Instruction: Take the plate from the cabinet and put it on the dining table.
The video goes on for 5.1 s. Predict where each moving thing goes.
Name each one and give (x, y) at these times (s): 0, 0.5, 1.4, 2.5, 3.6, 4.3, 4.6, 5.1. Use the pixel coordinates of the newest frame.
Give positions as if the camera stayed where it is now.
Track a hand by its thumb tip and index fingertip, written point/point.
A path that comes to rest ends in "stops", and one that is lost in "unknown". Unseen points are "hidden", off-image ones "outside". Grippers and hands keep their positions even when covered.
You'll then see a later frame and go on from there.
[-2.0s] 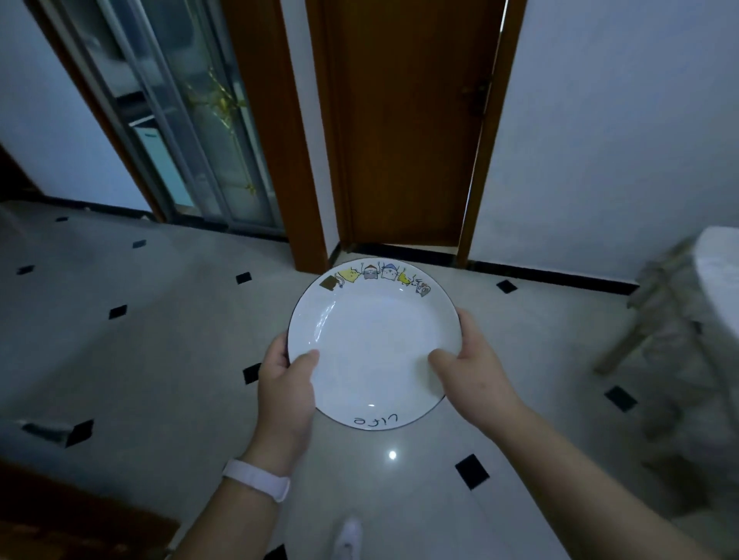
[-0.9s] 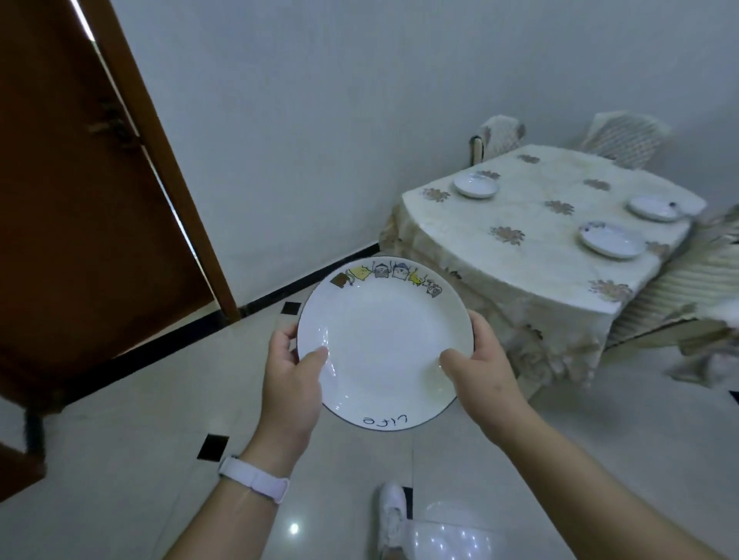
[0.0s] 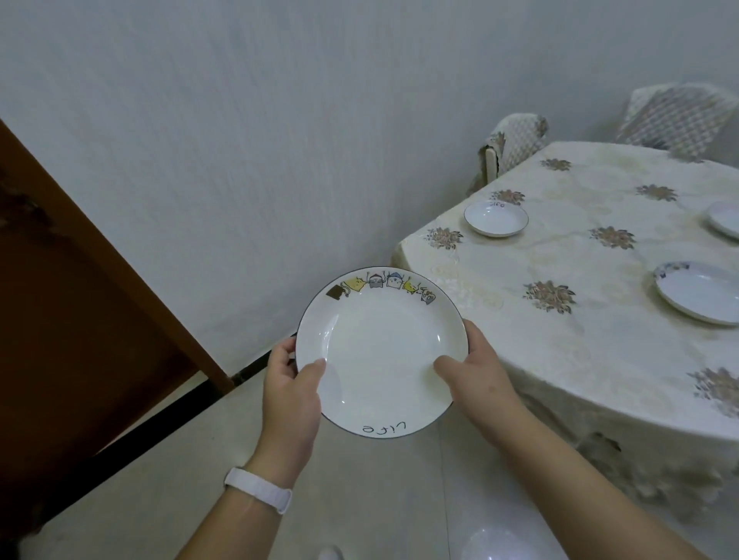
white plate with cartoon figures: (381, 352) (334, 234) (348, 151) (426, 107) (521, 98) (561, 130) (563, 151) (564, 164)
left hand: (320, 361)/(315, 337) (295, 242)/(293, 226) (322, 152)/(326, 138) (410, 104)/(417, 95) (511, 91)/(523, 81) (557, 121)/(564, 118) (564, 143)/(572, 141) (568, 156)/(574, 158)
right hand: (441, 365)/(433, 324) (369, 242)/(370, 211) (368, 157)/(377, 145) (439, 117)/(448, 104) (524, 109)/(540, 104) (554, 141)/(572, 140) (552, 158)/(568, 164) (550, 169)/(562, 177)

